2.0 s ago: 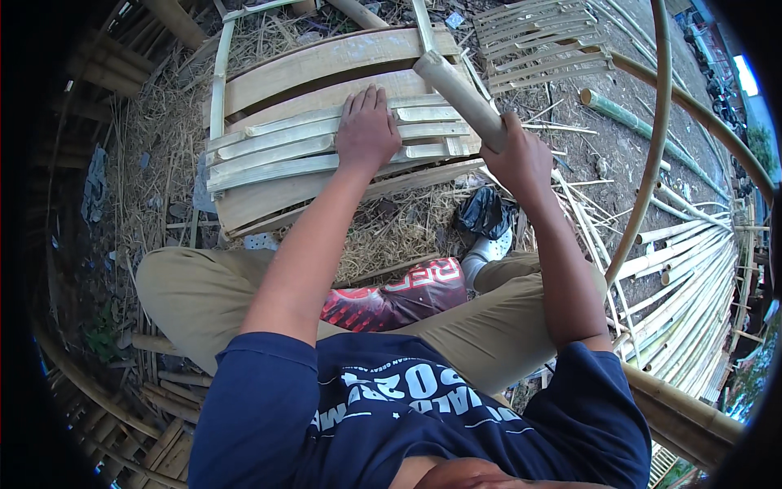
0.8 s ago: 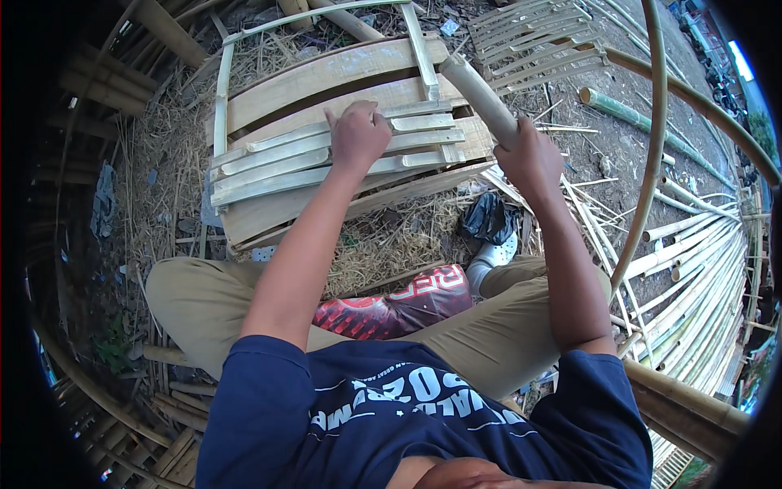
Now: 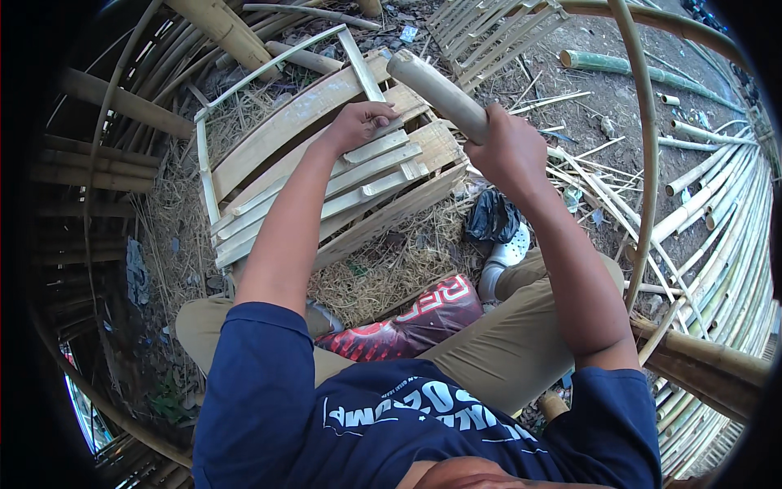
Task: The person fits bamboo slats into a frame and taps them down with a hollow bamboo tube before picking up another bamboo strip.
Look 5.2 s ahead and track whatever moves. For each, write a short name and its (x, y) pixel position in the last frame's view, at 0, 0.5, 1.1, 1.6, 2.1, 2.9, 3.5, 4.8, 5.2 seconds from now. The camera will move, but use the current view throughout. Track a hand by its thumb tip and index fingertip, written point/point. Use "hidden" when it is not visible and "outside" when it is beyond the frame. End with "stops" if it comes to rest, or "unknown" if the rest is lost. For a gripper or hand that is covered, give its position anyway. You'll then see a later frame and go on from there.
hollow bamboo tube: (442, 98) (415, 130) (379, 164) (390, 166) (400, 141) (430, 130) (419, 122) (419, 138) (421, 118)
pale split bamboo slat: (320, 163) (310, 159) (301, 177) stops
left hand: (381, 122)/(395, 113) (339, 116)/(348, 101) (320, 146)/(319, 126) (319, 144)/(319, 127) (322, 142)/(318, 121) (339, 159)/(333, 144) (341, 161)/(339, 140) stops
right hand: (475, 142)/(491, 128) (455, 171)/(468, 152) (394, 201)/(413, 193) (378, 192)/(393, 194) (390, 160)/(403, 169) (431, 168)/(444, 161) (426, 163)/(443, 153) (424, 158)/(436, 157) (421, 128)/(407, 144)

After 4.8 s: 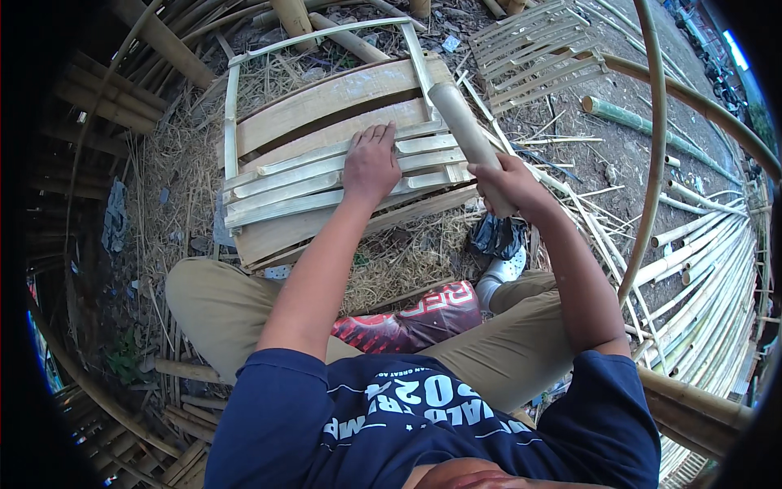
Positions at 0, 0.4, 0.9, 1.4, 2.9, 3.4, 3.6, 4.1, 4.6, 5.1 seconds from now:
hollow bamboo tube: (472, 147) (491, 130) (475, 138) (481, 159) (546, 156) (564, 161) (519, 152) (469, 134) (484, 94) (465, 130)
right hand: (474, 166)/(480, 168) (492, 140)/(469, 149) (494, 175)/(509, 150) (482, 183)/(485, 182) (562, 136)/(531, 158) (582, 144)/(552, 176) (510, 150)/(496, 165) (478, 171)/(494, 150) (482, 140)/(501, 124) (487, 164)/(499, 148)

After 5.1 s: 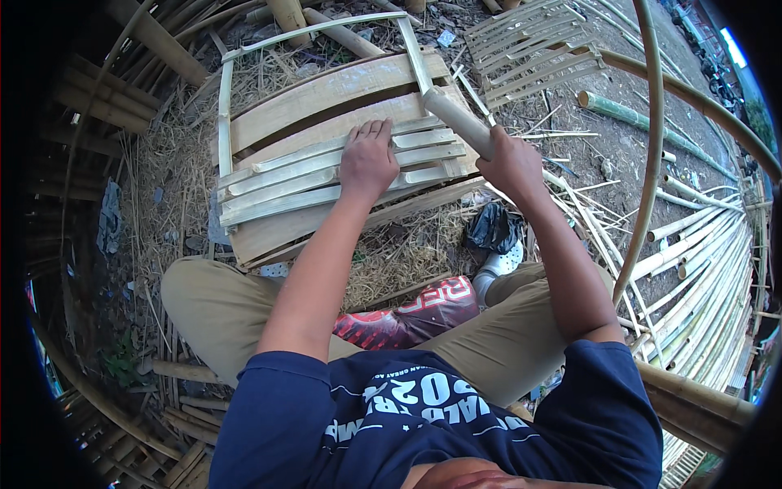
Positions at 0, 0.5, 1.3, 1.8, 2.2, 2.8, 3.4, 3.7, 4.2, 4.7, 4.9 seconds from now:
hollow bamboo tube: (463, 125) (475, 121) (479, 127) (467, 129) (473, 121) (513, 85) (471, 131) stops
right hand: (485, 159)/(497, 143) (490, 151)/(504, 137) (489, 152)/(506, 139) (485, 164)/(499, 153) (492, 159)/(505, 143) (485, 143)/(511, 121) (481, 168)/(497, 139) (488, 154)/(504, 141) (489, 165)/(505, 152) (483, 169)/(500, 154) (482, 169)/(501, 152)

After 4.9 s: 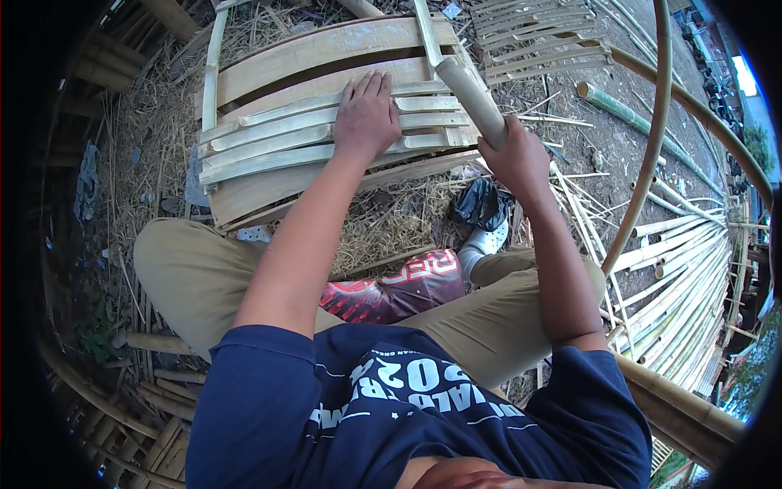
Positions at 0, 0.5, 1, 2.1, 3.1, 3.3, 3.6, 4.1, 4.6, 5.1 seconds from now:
hollow bamboo tube: (474, 104) (489, 88) (474, 109) (469, 112) (494, 84) (486, 110) (479, 113) (457, 117) (475, 112) (474, 116)
right hand: (483, 141)/(504, 127) (487, 141)/(504, 126) (483, 159)/(502, 125) (484, 162)/(501, 150) (496, 138)/(519, 129) (492, 153)/(514, 145) (487, 160)/(507, 152) (485, 161)/(501, 152) (486, 151)/(508, 143) (486, 153)/(506, 147)

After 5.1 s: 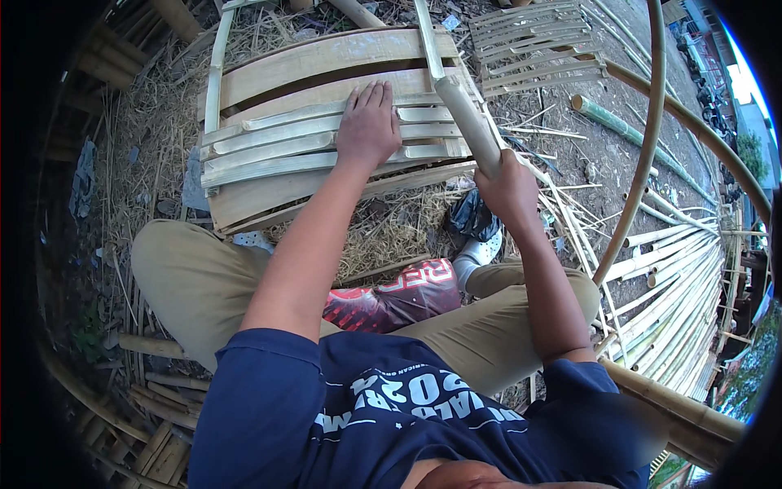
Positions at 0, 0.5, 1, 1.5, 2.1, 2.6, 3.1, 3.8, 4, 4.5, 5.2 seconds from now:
hollow bamboo tube: (470, 128) (470, 129) (475, 128) (471, 121) (466, 126) (473, 122) (473, 126) (481, 110) (474, 119) (480, 110) (483, 131)
right hand: (482, 165)/(501, 159) (485, 168)/(504, 162) (482, 172)/(503, 165) (484, 167)/(504, 162) (485, 171)/(503, 164) (488, 163)/(507, 156) (484, 170)/(502, 163) (482, 163)/(503, 157) (484, 169)/(504, 161) (481, 170)/(500, 161) (499, 168)/(516, 161)

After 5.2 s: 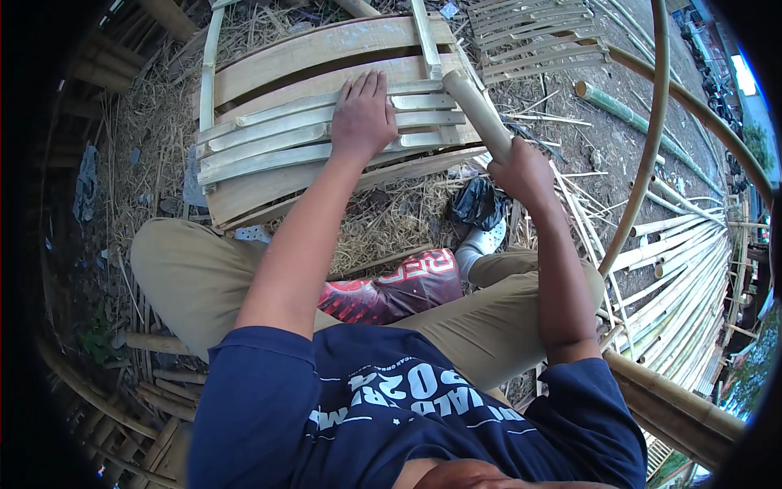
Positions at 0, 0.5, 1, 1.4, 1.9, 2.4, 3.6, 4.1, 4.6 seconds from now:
hollow bamboo tube: (480, 119) (478, 112) (480, 108) (502, 83) (464, 112) (515, 77) (471, 110) (488, 89) (476, 103)
right hand: (498, 156)/(516, 149) (490, 158)/(509, 147) (492, 161)/(511, 152) (501, 142)/(517, 136) (480, 158)/(502, 148) (491, 128)/(513, 129) (489, 156)/(505, 146) (498, 148)/(513, 133) (496, 153)/(511, 139)

